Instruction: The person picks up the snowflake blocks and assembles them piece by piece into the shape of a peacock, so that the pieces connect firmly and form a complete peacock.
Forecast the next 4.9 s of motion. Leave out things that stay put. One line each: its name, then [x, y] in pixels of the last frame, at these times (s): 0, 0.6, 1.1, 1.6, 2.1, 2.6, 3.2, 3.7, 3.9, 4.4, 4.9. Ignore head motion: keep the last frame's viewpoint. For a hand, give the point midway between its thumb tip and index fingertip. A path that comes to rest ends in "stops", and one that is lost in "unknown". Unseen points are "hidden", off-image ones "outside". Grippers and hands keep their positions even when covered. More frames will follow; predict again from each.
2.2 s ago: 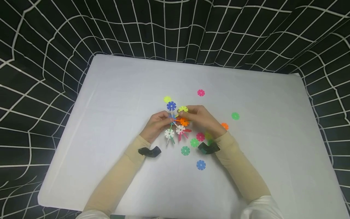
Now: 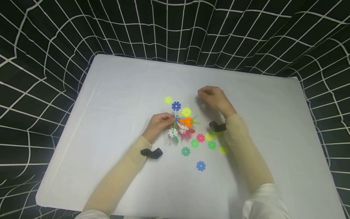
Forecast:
multicolored snowflake block peacock assembly: [181, 123] [177, 118] [177, 114] [176, 114] [176, 115] [178, 119] [179, 117] [180, 118] [180, 118] [182, 121] [183, 122]
pink snowflake disc: [202, 96] [202, 97] [192, 112] [191, 111] [190, 111] [191, 117] [191, 114] [192, 116] stops
left hand: [179, 121] [175, 117] [174, 115] [174, 116] [174, 117] [175, 120] [178, 118] [178, 118] [178, 119] [180, 122] [181, 125]
right hand: [201, 94] [207, 99] [198, 115] [197, 115] [195, 115] [193, 116] [195, 117] [194, 118] stops

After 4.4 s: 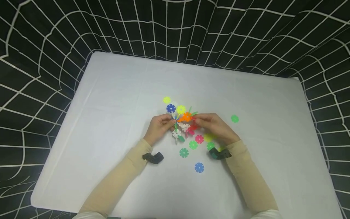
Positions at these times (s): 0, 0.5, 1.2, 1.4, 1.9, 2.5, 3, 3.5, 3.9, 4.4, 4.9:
multicolored snowflake block peacock assembly: [181, 122] [182, 123] [183, 123] [183, 122] [181, 119] [182, 119] [182, 121] [176, 108] [174, 106] [176, 108] [176, 109]
pink snowflake disc: [193, 119] [193, 119] [194, 121] [194, 119] [192, 114] [192, 116] [192, 121] [189, 107] [187, 102] [190, 105] [191, 108]
green and white snowflake block branch: [176, 134] [178, 135] [179, 137] [180, 140] [180, 138] [180, 138] [180, 138] [180, 138] [178, 136] [181, 130] [178, 122]
left hand: [179, 123] [180, 126] [181, 127] [181, 127] [180, 125] [178, 125] [178, 125] [174, 118] [175, 118] [177, 118] [177, 119]
right hand: [195, 121] [195, 122] [196, 125] [196, 121] [194, 116] [193, 119] [194, 123] [199, 118] [182, 132] [186, 127] [183, 124]

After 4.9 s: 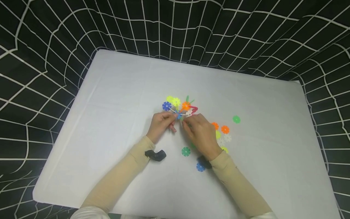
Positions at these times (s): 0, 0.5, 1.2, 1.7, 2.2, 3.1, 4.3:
multicolored snowflake block peacock assembly: [180, 108] [179, 108] [180, 107] [183, 116] [184, 121] [184, 126] [183, 125]
pink snowflake disc: [194, 108] [192, 106] [194, 109] [197, 117] [196, 125] hidden hidden
green and white snowflake block branch: [182, 120] [180, 119] [179, 119] [180, 127] [178, 130] [173, 132] [171, 132]
orange snowflake disc: [215, 126] [215, 126] [215, 126] [215, 126] [214, 124] [201, 113] [198, 116]
right hand: [187, 122] [187, 119] [185, 121] [221, 119] [219, 125] [203, 112] [203, 117]

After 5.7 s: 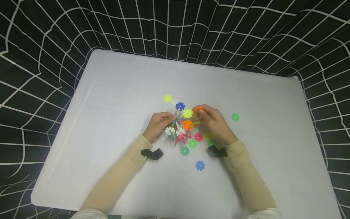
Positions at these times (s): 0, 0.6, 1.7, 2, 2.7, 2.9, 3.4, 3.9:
pink snowflake disc: [198, 137] [198, 137] [198, 137] [198, 137] [198, 133] [200, 125] [201, 112] [196, 114]
right hand: [198, 112] [199, 110] [196, 115] [202, 110] [203, 132] [204, 126] [207, 113] [203, 116]

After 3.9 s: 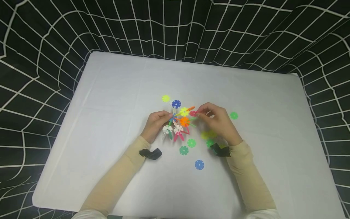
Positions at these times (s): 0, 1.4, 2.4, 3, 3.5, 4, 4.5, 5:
multicolored snowflake block peacock assembly: [178, 122] [177, 132] [176, 130] [176, 129] stops
green and white snowflake block branch: [167, 130] [163, 135] [162, 134] [161, 133] [160, 133] [160, 133] [163, 131] [163, 130]
orange snowflake disc: [191, 109] [195, 121] [195, 119] [194, 118] [194, 118] [194, 119] [193, 117] [193, 115]
pink snowflake disc: [193, 113] [193, 127] [193, 124] stops
left hand: [177, 117] [178, 127] [178, 124] [177, 124] [177, 125] [177, 124] [177, 122] [178, 121]
right hand: [201, 115] [190, 123] [189, 120] [189, 119] [189, 120] [189, 120] [225, 108] [239, 116]

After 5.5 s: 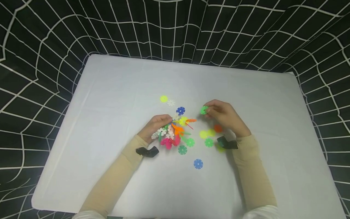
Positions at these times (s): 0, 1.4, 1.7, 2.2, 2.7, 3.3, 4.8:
multicolored snowflake block peacock assembly: [174, 129] [179, 126] [179, 124] [179, 124] [178, 123] stops
green and white snowflake block branch: [161, 132] [166, 132] [168, 131] [169, 132] [168, 131] [168, 131] [165, 129]
orange snowflake disc: [191, 120] [194, 120] [194, 117] [193, 118] [193, 117] [193, 116] [190, 113]
pink snowflake disc: [190, 127] hidden hidden hidden hidden hidden [189, 118]
green snowflake disc: [204, 110] [192, 115] [191, 111] [192, 112] [192, 111] [191, 111] [187, 108]
left hand: [176, 123] [178, 120] [179, 119] [179, 119] [178, 118] [178, 118] [175, 116]
right hand: [209, 110] [196, 114] [192, 114] [190, 114] [190, 112] [190, 112] [206, 130]

